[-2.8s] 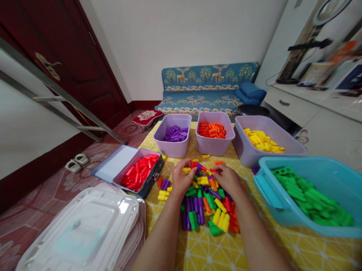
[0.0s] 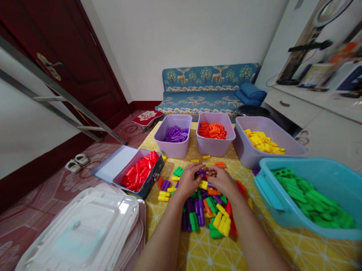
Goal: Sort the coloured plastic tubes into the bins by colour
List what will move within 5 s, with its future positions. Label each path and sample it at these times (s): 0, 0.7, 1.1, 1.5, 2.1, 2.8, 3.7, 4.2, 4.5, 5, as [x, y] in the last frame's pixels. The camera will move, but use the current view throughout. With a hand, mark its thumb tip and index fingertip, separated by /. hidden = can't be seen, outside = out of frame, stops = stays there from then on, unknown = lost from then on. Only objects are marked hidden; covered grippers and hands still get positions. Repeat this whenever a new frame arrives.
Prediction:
red plastic tube piece: hidden [214, 165] [198, 169] [164, 153] hidden hidden hidden hidden hidden hidden
yellow plastic tube piece: hidden hidden hidden hidden hidden [203, 176] [203, 167] [244, 147] hidden hidden
left hand: [201, 176]/[207, 166] [203, 176]/[206, 169] [202, 170]/[204, 168] [164, 154]/[165, 152] [186, 165]/[186, 162] [191, 174]/[194, 169] [199, 166]/[200, 168] [197, 167]/[197, 169] [202, 180]/[201, 176] [201, 184]/[202, 179]

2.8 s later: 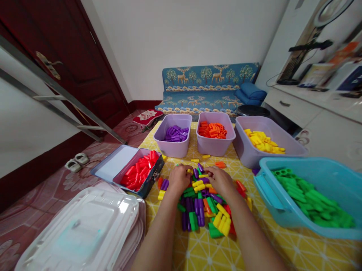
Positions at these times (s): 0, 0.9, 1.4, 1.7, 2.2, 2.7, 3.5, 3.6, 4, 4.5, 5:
yellow plastic tube piece: [203, 176] [203, 167] [244, 147] hidden hidden hidden hidden hidden hidden hidden hidden
orange plastic tube piece: [220, 164] [220, 164] [220, 164] [220, 164] [217, 165] [214, 166] [201, 166] [201, 166] [200, 167] stops
red plastic tube piece: hidden hidden [213, 171] [213, 171] [213, 171] [213, 172] [206, 163] [205, 163] [204, 164] [204, 165] [211, 160]
left hand: [191, 174]/[194, 168] [199, 166]/[200, 168] [197, 167]/[197, 168] [202, 180]/[201, 176] [201, 184]/[202, 178] [201, 175]/[197, 179] [201, 170]/[200, 166] stops
right hand: [209, 177]/[203, 173] [201, 169]/[201, 163] [241, 152]/[235, 150] [227, 156]/[224, 153] [216, 172]/[212, 164] [214, 175]/[211, 171] [205, 165]/[206, 163] [204, 166]/[205, 164] [205, 164]/[204, 165] [205, 165]/[202, 165] [211, 162]/[210, 160]

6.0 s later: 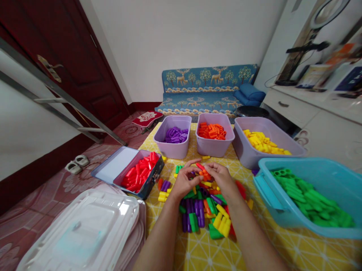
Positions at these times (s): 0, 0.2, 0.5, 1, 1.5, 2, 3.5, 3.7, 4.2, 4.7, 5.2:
orange plastic tube piece: [206, 175] [206, 174] [203, 173] [209, 167] [220, 144] hidden hidden hidden hidden hidden hidden
single yellow plastic tube: [206, 157] [206, 157] [206, 157] [206, 157] [206, 157] [206, 157] [206, 157] [206, 157] [206, 157] [206, 157] [198, 154]
left hand: [204, 177]/[203, 174] [204, 177]/[204, 174] [199, 171]/[199, 168] [175, 159]/[175, 154] [200, 177]/[201, 170] [204, 168]/[204, 159] [178, 163]/[173, 159] [177, 163]/[172, 159] [194, 167]/[192, 166] [203, 185]/[210, 177] [188, 201]/[199, 196]
right hand: [204, 166]/[203, 167] [205, 166]/[202, 168] [203, 169]/[202, 165] [209, 163]/[209, 163] [226, 160]/[226, 152] [211, 171]/[210, 164] [208, 172]/[204, 169] [208, 172]/[204, 169] [208, 173]/[205, 164] [207, 178]/[199, 172] [203, 158]/[196, 155]

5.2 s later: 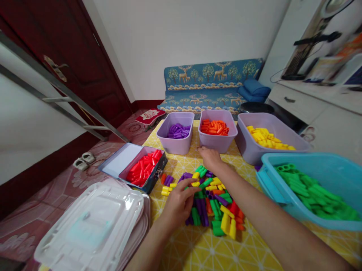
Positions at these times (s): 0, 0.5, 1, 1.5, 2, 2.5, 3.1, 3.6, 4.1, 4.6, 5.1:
green plastic tube piece: hidden [203, 168] [203, 168] [206, 165] [219, 159] [296, 170] hidden hidden hidden hidden hidden
single yellow plastic tube: [200, 149] [206, 161] [216, 170] hidden hidden hidden hidden hidden hidden hidden hidden
pile of mixed coloured tubes: [208, 201] [208, 201] [208, 201] [208, 194] [214, 195] [214, 195] [204, 195] stops
left hand: [191, 194]/[201, 189] [197, 233]/[183, 190] [211, 198]/[201, 174] [204, 180]/[201, 165] [204, 179]/[202, 166] [204, 179]/[203, 168] [198, 170]/[198, 165] [205, 185]/[203, 165] [202, 181]/[205, 169] [201, 175]/[203, 173] [201, 174]/[204, 175]
right hand: [205, 153]/[198, 151] [211, 163]/[209, 163] [214, 184]/[210, 174] [212, 170]/[207, 162] [218, 162]/[217, 159] [256, 161]/[246, 156] [215, 167]/[209, 163] [218, 167]/[214, 164] [214, 177]/[209, 170] [219, 172]/[216, 170] [204, 177]/[203, 171]

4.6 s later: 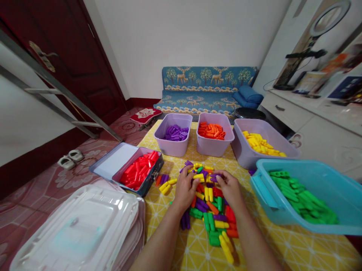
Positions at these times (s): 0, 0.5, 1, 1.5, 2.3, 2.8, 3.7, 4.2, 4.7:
yellow plastic tube piece: [199, 178] [204, 179] [240, 148] hidden hidden hidden hidden hidden hidden
yellow plastic tube piece: hidden hidden hidden hidden hidden hidden [213, 179] [207, 185] [203, 174]
left hand: [198, 178]/[200, 177] [199, 177]/[201, 178] [199, 181]/[201, 180] [198, 181]/[201, 179] [199, 181]/[202, 180] [200, 181]/[202, 179] [199, 179]/[202, 179] [200, 183]/[207, 180] [200, 180]/[205, 175]
right hand: [216, 176]/[213, 174] [202, 181]/[201, 175] [238, 165]/[237, 157] [208, 178]/[213, 162] [214, 181]/[207, 167] [210, 180]/[204, 168] [213, 168]/[214, 162] [209, 170]/[208, 169] [204, 172]/[202, 167]

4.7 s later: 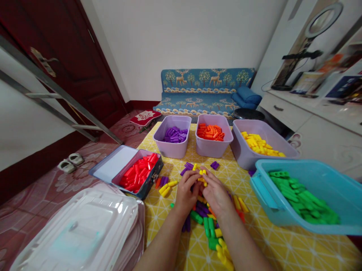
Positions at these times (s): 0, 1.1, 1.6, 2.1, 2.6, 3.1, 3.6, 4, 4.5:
yellow plastic tube piece: [203, 175] [251, 161] hidden hidden hidden hidden hidden hidden hidden
purple plastic tube piece: [215, 165] [215, 165] [215, 165] [213, 166] [205, 177] [205, 178] [212, 179] [223, 170] [224, 172]
pile of mixed coloured tubes: [204, 211] [204, 211] [204, 211] [204, 211] [204, 211] [204, 211] [204, 211] [204, 211] [213, 210]
left hand: [200, 182]/[204, 177] [201, 184]/[199, 179] [202, 185]/[200, 186] [203, 185]/[199, 184] [204, 187]/[203, 172] [198, 182]/[200, 178] [195, 177]/[195, 174] [181, 174]/[182, 171] [180, 173]/[185, 170]
right hand: [203, 173]/[201, 168] [240, 150]/[227, 147] [191, 172]/[185, 169] [215, 168]/[210, 162] [202, 177]/[202, 172] [201, 181]/[201, 176] [204, 179]/[202, 173] [222, 171]/[221, 170] [225, 172]/[223, 171]

